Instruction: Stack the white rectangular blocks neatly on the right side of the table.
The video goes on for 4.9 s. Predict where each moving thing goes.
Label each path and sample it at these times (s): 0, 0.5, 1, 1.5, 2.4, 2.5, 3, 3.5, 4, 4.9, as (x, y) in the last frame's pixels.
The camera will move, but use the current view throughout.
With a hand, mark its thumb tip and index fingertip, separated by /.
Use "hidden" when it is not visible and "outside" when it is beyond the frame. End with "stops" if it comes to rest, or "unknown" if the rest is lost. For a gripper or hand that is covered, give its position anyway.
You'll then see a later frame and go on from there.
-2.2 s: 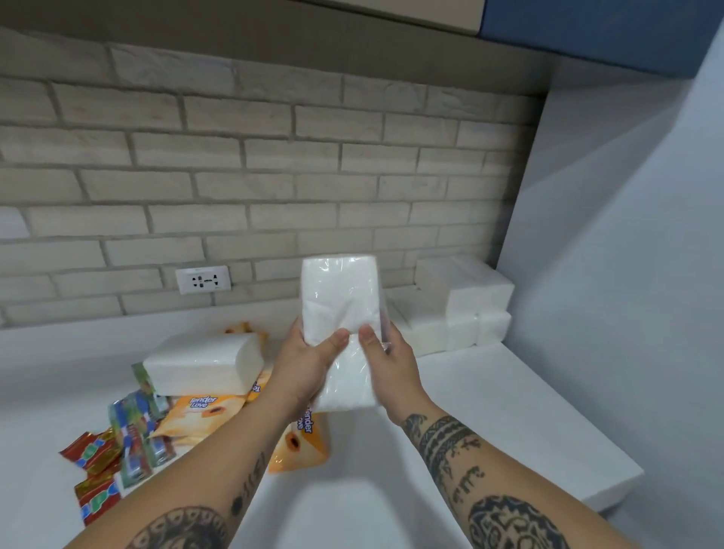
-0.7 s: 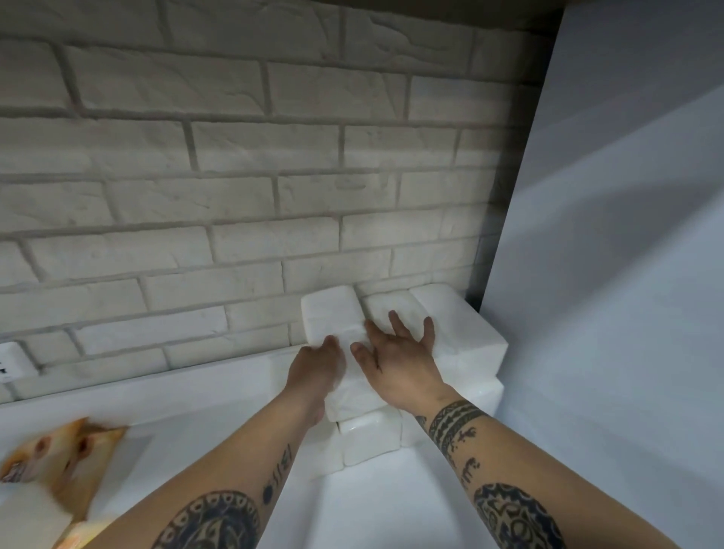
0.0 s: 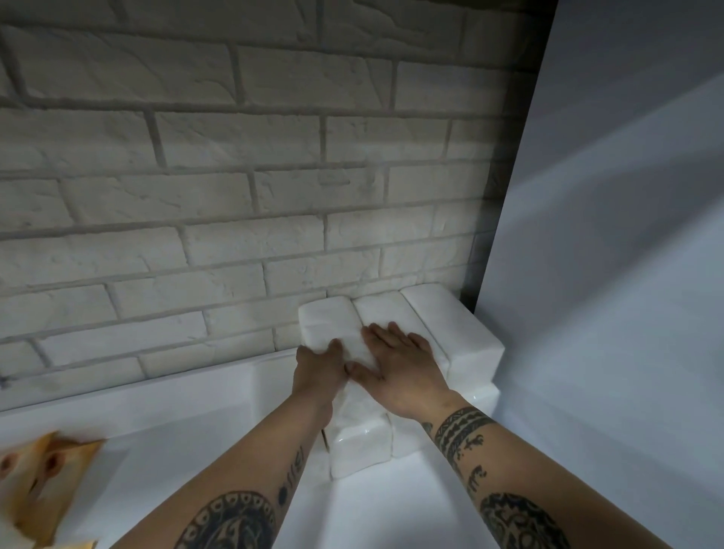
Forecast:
white wrapped rectangular block: (9, 534) (9, 534) (9, 534) outside (90, 431) (129, 432) (249, 388) (273, 355) (285, 361) (293, 366)
left hand: (334, 341)/(319, 351) (328, 332)/(305, 314) (169, 400)/(185, 405) outside outside outside (155, 411)/(166, 383) (228, 365)/(241, 365) (255, 364)/(270, 368) (270, 347)/(284, 361)
right hand: (350, 362)/(365, 324) (347, 361)/(361, 327) (238, 399)/(239, 387) outside outside outside/(57, 476) (155, 470)/(224, 406) (217, 405)/(283, 338) (254, 393)/(300, 343) (293, 369)/(326, 338)

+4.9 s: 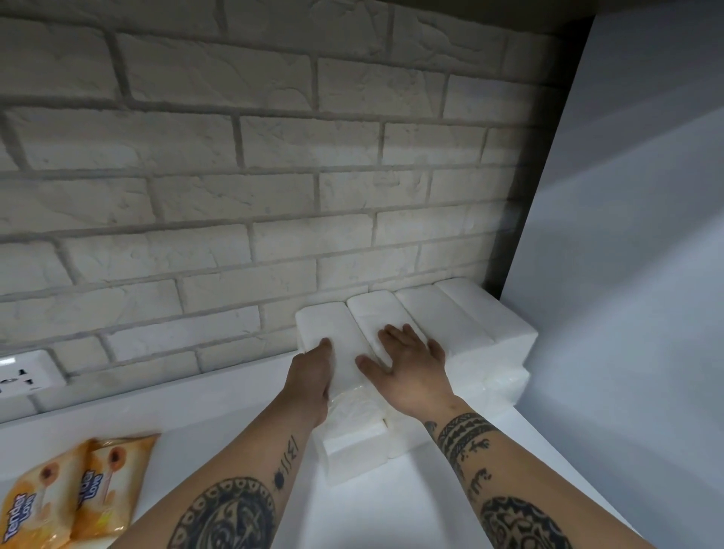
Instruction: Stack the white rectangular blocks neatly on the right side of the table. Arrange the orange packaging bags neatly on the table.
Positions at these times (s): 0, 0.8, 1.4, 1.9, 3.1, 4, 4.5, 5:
orange Tender Love pack: outside outside outside outside outside (189, 505) (192, 459) (180, 465)
orange Tender Love pack: (113, 484) (113, 484) (113, 484) (113, 484) (113, 484) (99, 487) (116, 482) (79, 536)
left hand: (331, 337)/(340, 351) (178, 477)/(194, 464) outside outside outside (116, 514)/(135, 477) (122, 515)/(122, 477) outside
right hand: (361, 355)/(380, 328) (226, 460)/(227, 425) outside outside outside (175, 526)/(194, 473) (177, 477)/(197, 437) (105, 542)/(117, 502)

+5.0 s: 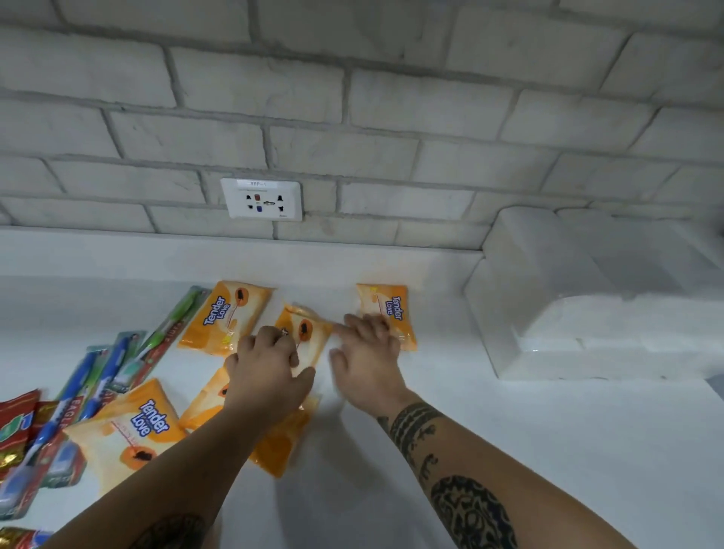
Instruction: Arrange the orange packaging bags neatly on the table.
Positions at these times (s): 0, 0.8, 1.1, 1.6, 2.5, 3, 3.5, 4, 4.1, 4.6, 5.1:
orange Tender Love pack: (296, 340) (301, 352) (293, 367) (299, 367) (320, 320) (331, 317) (334, 314) (328, 313) stops
orange Tender Love pack: (226, 318) (226, 318) (226, 318) (226, 318) (226, 318) (226, 318) (226, 318) (226, 318) (219, 313) (247, 349) (303, 407)
left hand: (309, 374)/(294, 367) (299, 377)/(275, 300) (274, 332)/(281, 334) (287, 346)/(297, 346) (309, 306)/(302, 317) (329, 320)/(332, 304) (334, 317)/(335, 296) (308, 312)/(304, 293) (281, 312)/(275, 293) (229, 385)/(232, 355) (268, 402)/(306, 353)
right hand: (332, 349)/(333, 325) (338, 330)/(338, 335) (335, 362)/(340, 349) (331, 371)/(332, 369) (363, 337)/(372, 309) (366, 343)/(371, 314) (369, 342)/(370, 308) (369, 342)/(368, 303) (365, 349)/(356, 309) (348, 410)/(332, 397) (328, 368)/(324, 374)

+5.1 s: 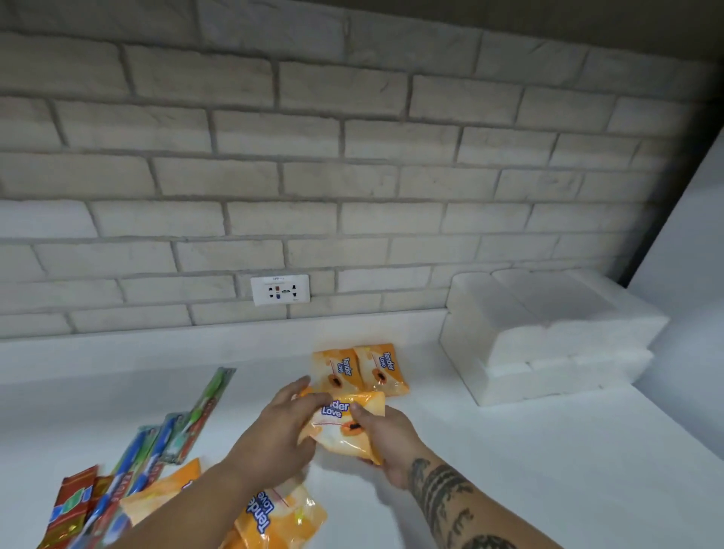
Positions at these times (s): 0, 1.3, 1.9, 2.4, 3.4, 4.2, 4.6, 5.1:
orange Tender Love pack: (345, 423) (350, 421) (285, 401) (294, 380) stops
orange Tender Love pack: (278, 513) (278, 513) (278, 513) (278, 513) (273, 510) (318, 451) (349, 415) (380, 415)
left hand: (310, 439)/(333, 397) (336, 403)/(339, 407) (273, 380)/(253, 373) (295, 389)/(295, 366) (268, 438)/(266, 425) (303, 417)/(295, 403) (334, 388)/(340, 395) (369, 408)/(369, 404)
right hand: (351, 406)/(348, 413) (361, 424)/(363, 428) (340, 409)/(333, 393) (332, 403)/(326, 379) (275, 451)/(297, 442) (310, 447)/(327, 431) (369, 390)/(356, 399) (391, 390)/(386, 404)

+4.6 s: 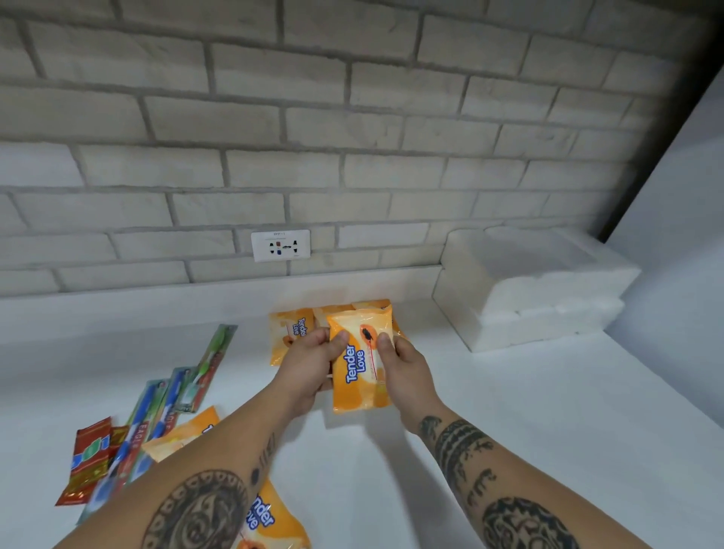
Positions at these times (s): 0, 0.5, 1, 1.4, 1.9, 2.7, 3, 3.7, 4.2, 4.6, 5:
orange Tender Love pack: (362, 359) (387, 360) (384, 320) (376, 320) (375, 317) stops
orange Tender Love pack: (269, 524) (269, 524) (269, 524) (269, 524) (269, 524) (269, 524) (269, 524) (330, 448) (341, 433) (344, 390) (343, 337)
left hand: (347, 334)/(352, 341) (378, 353)/(377, 349) (354, 326)/(352, 312) (349, 334)/(342, 319) (350, 335)/(341, 319) (258, 395)/(256, 386) (233, 487)/(236, 435) (279, 424)/(278, 425) (321, 401)/(332, 408) (331, 385)/(332, 381) (342, 353)/(330, 335)
right hand: (382, 334)/(369, 344) (399, 336)/(393, 349) (393, 310)/(398, 306) (388, 307)/(393, 306) (388, 302)/(393, 292) (328, 351)/(330, 333) (252, 459)/(278, 429) (309, 452)/(338, 424) (360, 374)/(360, 402) (362, 354)/(370, 352) (349, 333)/(364, 321)

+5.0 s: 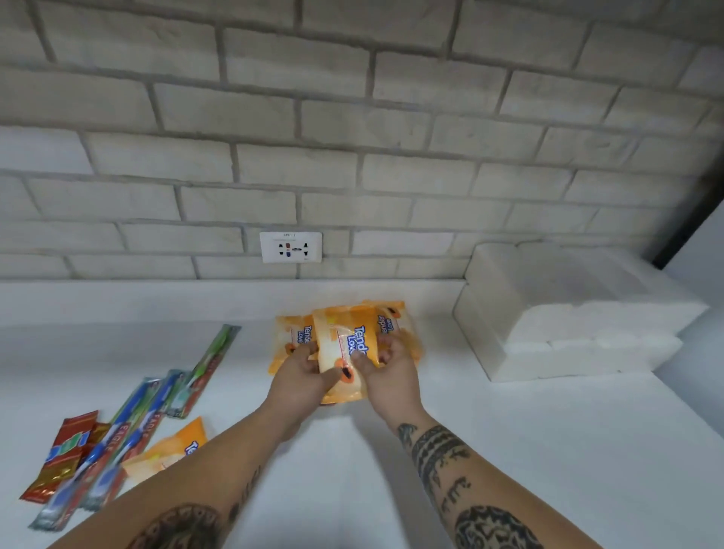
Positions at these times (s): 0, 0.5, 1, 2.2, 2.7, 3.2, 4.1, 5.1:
orange Tender Love pack: (347, 352) (342, 324) (346, 337) stops
orange Tender Love pack: (165, 455) (165, 455) (165, 455) (165, 455) (165, 455) (188, 488) (244, 438) (289, 352)
left hand: (341, 372)/(331, 350) (340, 336)/(323, 311) (342, 335)/(330, 320) (335, 331)/(329, 320) (227, 423)/(230, 403) (185, 498)/(175, 439) (226, 410)/(209, 407) (280, 341)/(274, 341)
right hand: (350, 351)/(369, 338) (346, 328)/(356, 311) (367, 331)/(377, 316) (367, 335)/(375, 317) (286, 403)/(289, 395) (168, 501)/(207, 490) (246, 442)/(254, 448) (332, 341)/(334, 337)

